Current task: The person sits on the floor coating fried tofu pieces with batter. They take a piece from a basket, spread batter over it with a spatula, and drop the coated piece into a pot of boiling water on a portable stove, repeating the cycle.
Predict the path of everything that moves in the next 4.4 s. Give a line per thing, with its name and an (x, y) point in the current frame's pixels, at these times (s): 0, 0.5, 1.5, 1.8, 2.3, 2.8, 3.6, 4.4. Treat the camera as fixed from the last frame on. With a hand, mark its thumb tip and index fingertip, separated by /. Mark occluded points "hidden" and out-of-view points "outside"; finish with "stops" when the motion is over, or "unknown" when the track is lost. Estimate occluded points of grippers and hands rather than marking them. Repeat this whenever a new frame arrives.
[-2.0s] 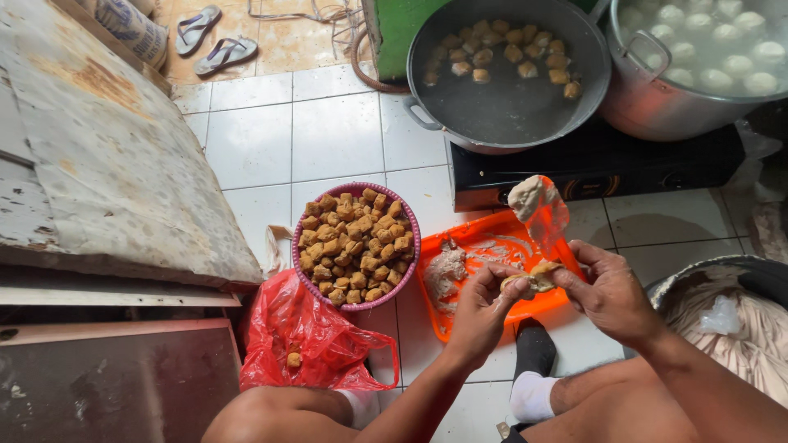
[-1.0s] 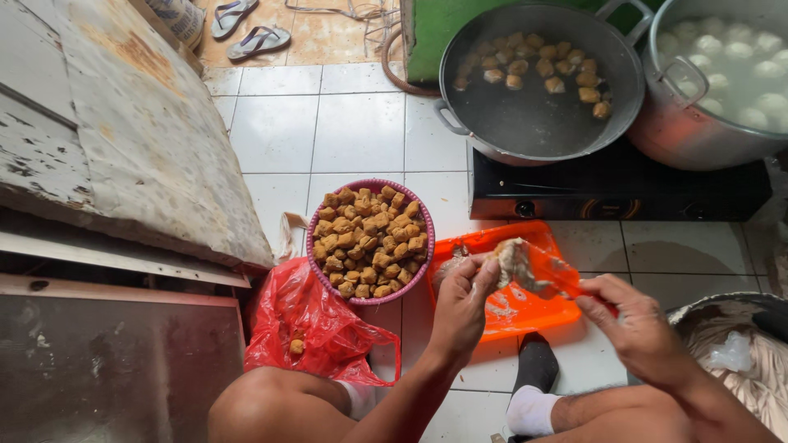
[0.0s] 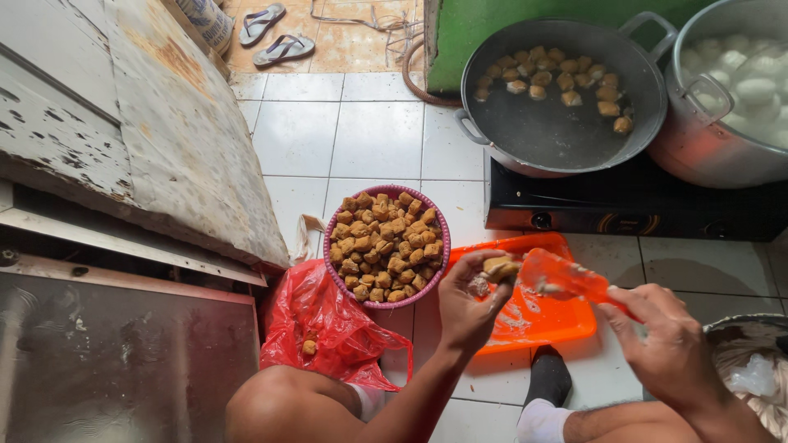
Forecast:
orange plastic spatula: (569, 278) (569, 271) (648, 271) (619, 252) (537, 269) (487, 327) (499, 268) (564, 256)
fried tofu piece: (500, 267) (522, 264) (540, 125) (508, 118) stops
left hand: (513, 280)/(505, 256) (520, 292)/(511, 257) (514, 174)/(500, 138) (419, 240)/(402, 219) (393, 301)/(382, 277) (395, 309)/(384, 283) (394, 303)/(382, 289) (556, 321)/(556, 298)
right hand: (608, 311)/(614, 291) (610, 306)/(606, 295) (674, 310)/(647, 308) (631, 294)/(603, 294) (554, 291)/(559, 281) (491, 339)/(491, 342) (509, 297)/(510, 295) (555, 306)/(560, 304)

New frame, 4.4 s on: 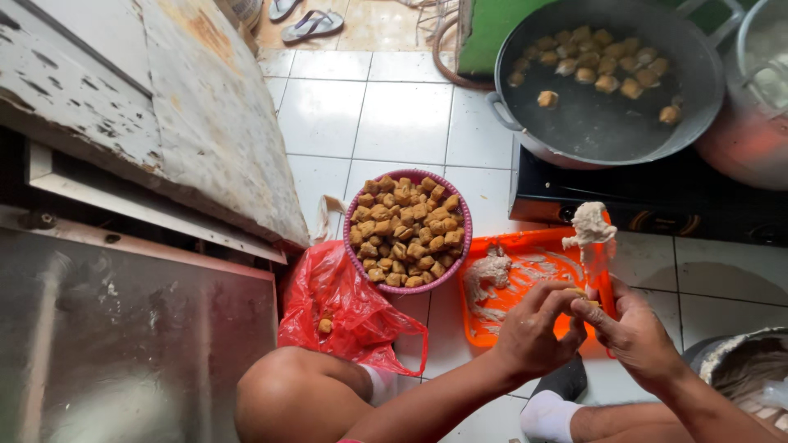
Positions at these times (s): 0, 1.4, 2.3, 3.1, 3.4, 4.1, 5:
orange plastic spatula: (595, 252) (585, 266) (610, 283) (560, 311) (653, 287) (708, 295) (672, 278)
fried tofu piece: (586, 299) (556, 263) (546, 263) (531, 264) (528, 215) (519, 97) (519, 97)
left hand: (582, 319)/(584, 296) (541, 268)/(553, 269) (549, 275)/(548, 248) (529, 279)/(511, 230) (507, 277)/(510, 274) (527, 180)/(527, 177) (415, 234)/(410, 216)
right hand: (581, 304)/(586, 302) (620, 305)/(603, 292) (645, 315)/(657, 291) (590, 327)/(592, 368) (681, 328)/(638, 342) (713, 342)/(667, 355) (688, 329)/(649, 337)

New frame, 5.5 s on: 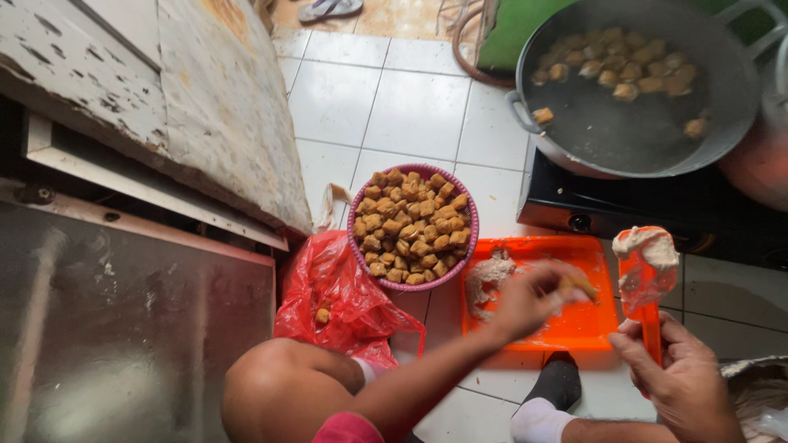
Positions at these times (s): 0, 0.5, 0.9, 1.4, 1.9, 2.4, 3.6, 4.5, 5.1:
orange plastic spatula: (644, 281) (682, 282) (651, 287) (597, 287) (634, 289) (634, 288) (711, 306) outside outside
fried tofu piece: (576, 287) (632, 346) (601, 332) (585, 299) (583, 282) (544, 269) (534, 281) (524, 220) (573, 174)
left hand: (576, 295)/(580, 285) (615, 335)/(617, 351) (595, 324)/(589, 331) (576, 309)/(583, 291) (565, 309)/(573, 280) (550, 278)/(555, 259) (514, 278)/(560, 275) (520, 223)/(528, 218) (614, 182)/(616, 158)
right hand: (617, 340)/(627, 336) (637, 351)/(644, 343) (633, 348)/(631, 340) (621, 334)/(606, 328) (656, 331)/(659, 317) (663, 333)/(676, 320) (631, 353)/(628, 338) (716, 383)/(723, 373) (672, 410)/(676, 402)

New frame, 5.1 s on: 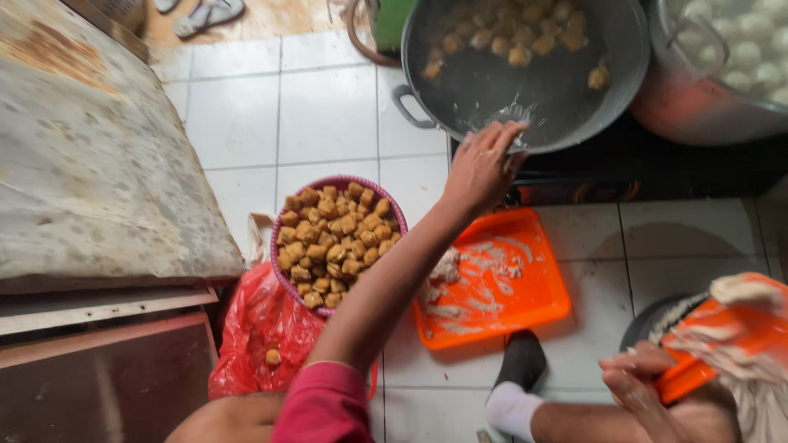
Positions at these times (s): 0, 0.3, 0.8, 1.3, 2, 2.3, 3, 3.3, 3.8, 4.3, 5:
orange plastic spatula: (736, 335) (720, 300) (668, 263) (579, 281) (563, 283) (569, 280) (506, 324) (471, 317) (462, 307) (511, 231) (547, 262)
fried tofu piece: (457, 169) (468, 136) stops
fried tofu piece: hidden hidden hidden hidden hidden hidden hidden hidden hidden (438, 269) (513, 313)
left hand: (522, 156)/(519, 129) (568, 347)/(592, 317) (512, 314)/(504, 270) (337, 269)/(342, 226) (324, 288)/(308, 247) (293, 292)/(267, 263) (338, 300)/(328, 292) (332, 300)/(324, 301) (329, 291)/(326, 288) (427, 262)/(435, 267) (495, 299)/(507, 309)
right hand: (616, 378)/(618, 370) (604, 343)/(600, 331) (586, 318)/(581, 305) (551, 336)/(543, 317) (547, 341)/(541, 322) (552, 339)/(549, 321) (518, 332)/(527, 341) (483, 328)/(481, 333) (464, 315)/(462, 313) (510, 263)/(508, 264) (536, 331)/(535, 320)

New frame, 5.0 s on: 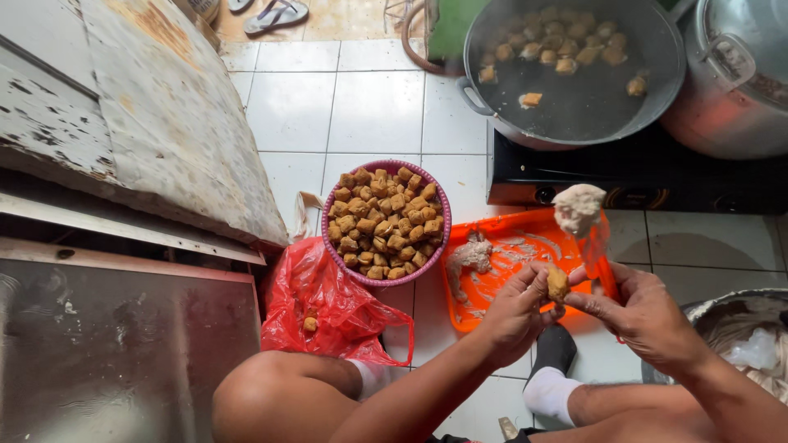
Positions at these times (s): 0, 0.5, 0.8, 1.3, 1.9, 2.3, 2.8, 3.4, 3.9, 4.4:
orange plastic spatula: (591, 240) (588, 241) (591, 248) (574, 264) (583, 261) (581, 269) (582, 265) (633, 255) (650, 261) (637, 264)
fried tofu piece: (557, 284) (567, 284) (565, 294) (525, 251) (532, 259) (506, 257) (516, 256) (498, 211) hidden hidden
left hand: (542, 268)/(552, 279) (559, 285)/(557, 276) (559, 301)/(567, 289) (527, 267)/(522, 250) (537, 282)/(528, 239) (527, 270)/(519, 244) (537, 272)/(532, 241) (514, 208)/(503, 212) (410, 226)/(412, 221) (418, 243)/(411, 232)
right hand: (578, 301)/(576, 293) (582, 293)/(576, 278) (588, 299)/(578, 284) (608, 295)/(587, 294) (614, 291)/(624, 265) (626, 303)/(643, 277) (616, 293)/(595, 303) (663, 294)/(629, 316) (679, 307)/(636, 324) (664, 307)/(627, 323)

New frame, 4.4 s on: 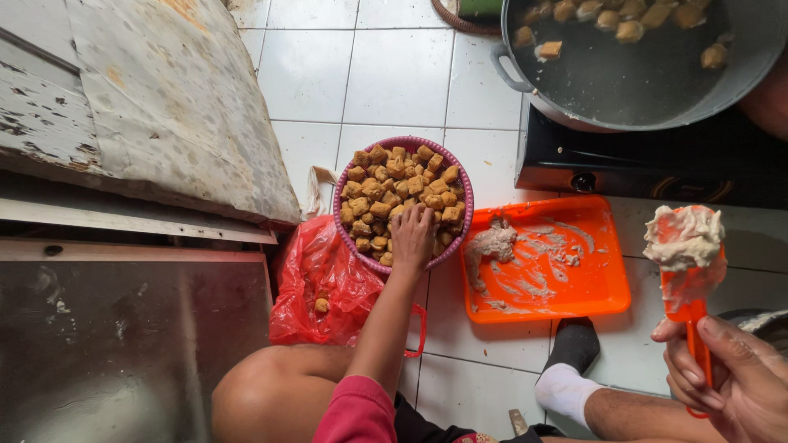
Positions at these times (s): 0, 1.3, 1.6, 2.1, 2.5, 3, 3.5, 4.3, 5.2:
orange plastic spatula: (689, 271) (647, 266) (635, 263) (608, 272) (640, 272) (621, 260) (587, 279) (661, 255) (537, 276)
fried tofu piece: hidden (604, 323) (595, 331) (568, 278) (591, 285) (543, 274) (540, 272) hidden hidden
left hand: (438, 225)/(431, 213) (598, 331)/(602, 307) (574, 324)/(588, 309) (563, 291)/(564, 272) (584, 330)/(570, 268) (566, 290)/(536, 261) (549, 302)/(529, 261) (495, 129)/(500, 118) (399, 265)/(391, 256)
right hand: (716, 323)/(667, 334) (617, 335)/(617, 328) (624, 331)/(605, 321) (643, 322)/(616, 321) (668, 314)/(680, 291) (663, 311)/(670, 292) (636, 310)/(617, 304) (693, 315)/(656, 315) (547, 287)/(542, 293)

